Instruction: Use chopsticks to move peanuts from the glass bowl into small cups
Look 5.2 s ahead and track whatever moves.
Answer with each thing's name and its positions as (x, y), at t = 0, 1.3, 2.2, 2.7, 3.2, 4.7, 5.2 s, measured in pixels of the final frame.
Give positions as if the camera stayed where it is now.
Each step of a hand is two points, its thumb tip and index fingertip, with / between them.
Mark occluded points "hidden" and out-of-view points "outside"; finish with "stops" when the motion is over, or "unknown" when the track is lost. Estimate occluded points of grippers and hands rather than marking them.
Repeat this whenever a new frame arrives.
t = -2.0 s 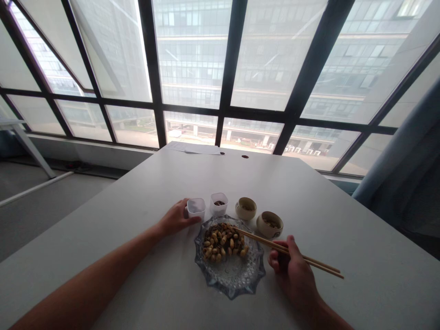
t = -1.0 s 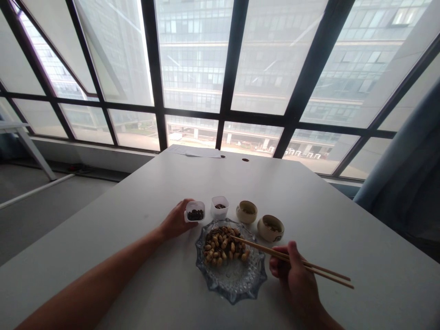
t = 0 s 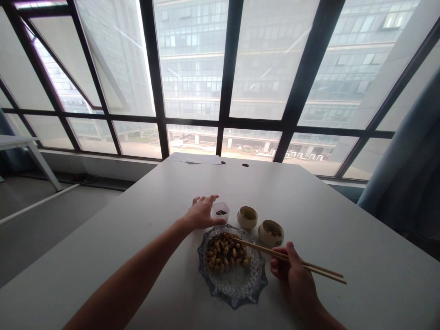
pair of wooden chopsticks: (287, 258) (282, 236) (273, 252) (276, 248) (265, 268) (278, 243) (284, 269)
left hand: (224, 224)/(219, 199) (223, 223)/(226, 200) (202, 221)/(198, 205) (202, 221)/(198, 206) (202, 221)/(198, 206) (202, 225)/(195, 206) (201, 225)/(196, 209)
right hand: (286, 241)/(274, 252) (268, 218)/(260, 230) (251, 237)/(253, 258) (256, 235)/(257, 251) (241, 256)/(243, 265) (272, 227)/(264, 237) (262, 250)/(256, 257)

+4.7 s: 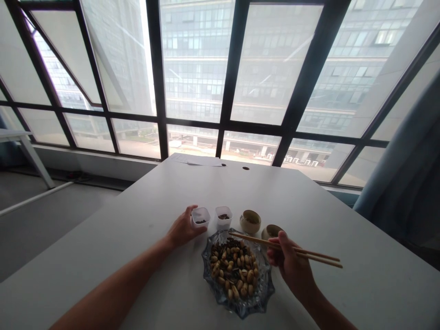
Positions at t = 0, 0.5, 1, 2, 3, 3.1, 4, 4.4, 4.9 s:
pair of wooden chopsticks: (286, 248) (294, 277) (288, 251) (285, 250) (243, 229) (246, 232) (276, 259) (277, 239) (281, 261)
right hand: (279, 233)/(270, 242) (271, 256)/(264, 263) (283, 234)/(272, 241) (280, 235)/(270, 241) (231, 218)/(231, 231) unknown

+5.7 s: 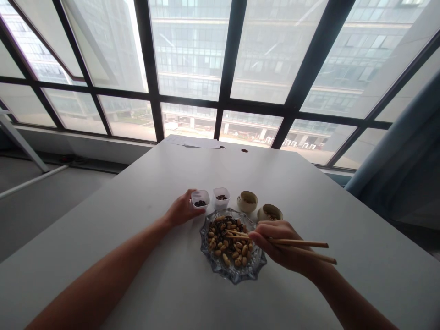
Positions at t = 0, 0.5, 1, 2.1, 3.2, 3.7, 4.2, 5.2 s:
pair of wooden chopsticks: (278, 243) (278, 218) hidden (295, 213) (279, 220) (274, 224) (280, 229) (280, 239)
left hand: (204, 211)/(198, 193) (204, 211)/(198, 193) (204, 211)/(199, 193) (224, 205)/(229, 181) (210, 183)/(207, 179) (206, 202)/(198, 187) stops
right hand: (251, 234)/(268, 250) (265, 205)/(261, 219) unknown

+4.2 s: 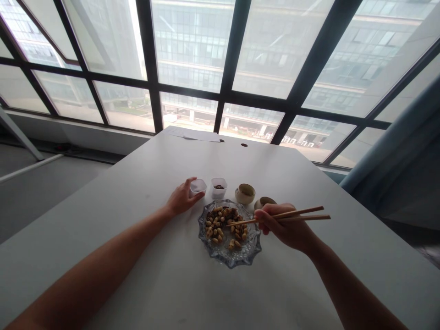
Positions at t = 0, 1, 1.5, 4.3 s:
pair of wooden chopsticks: (276, 218) (276, 227) (277, 222) (253, 200)
right hand: (255, 213)/(262, 229) (251, 219)/(265, 238) (254, 214)/(263, 232) (237, 191)/(237, 205)

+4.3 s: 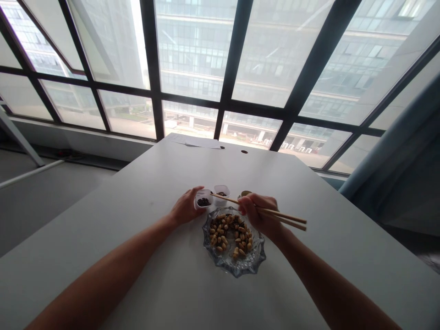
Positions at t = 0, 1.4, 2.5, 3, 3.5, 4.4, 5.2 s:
pair of wooden chopsticks: (257, 209) (272, 212) (280, 216) (273, 232) (269, 235) (272, 211) (254, 194)
right hand: (242, 200)/(242, 213) (256, 202)/(259, 218) (265, 204)/(264, 218) (252, 224)/(260, 240) (248, 229)/(257, 242) (272, 197)/(267, 209) (243, 184)/(244, 199)

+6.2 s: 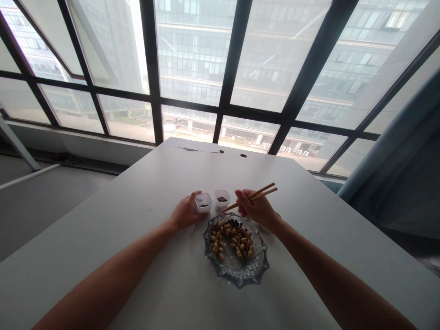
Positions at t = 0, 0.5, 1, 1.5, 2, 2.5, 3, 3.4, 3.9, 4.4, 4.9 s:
pair of wooden chopsticks: (249, 199) (246, 202) (273, 203) (288, 238) (289, 239) (290, 237) (291, 232) (289, 213) (284, 221) (272, 230) (289, 224)
left hand: (205, 214)/(202, 192) (206, 214)/(202, 193) (205, 215)/(201, 193) (205, 213)/(200, 192) (200, 209)/(198, 191) (220, 206)/(216, 182) (225, 208)/(230, 186) (226, 208)/(229, 187) (204, 202)/(198, 190) (201, 207)/(195, 191) (202, 207)/(195, 192)
right hand: (235, 191)/(239, 205) (229, 199)/(237, 210) (262, 191)/(259, 204) (286, 223)/(276, 232) (289, 225)/(276, 232) (291, 224)/(277, 230) (278, 216)/(270, 224) (279, 200)/(270, 215) (272, 209)/(269, 223) (255, 222)/(259, 238) (272, 217)/(274, 232)

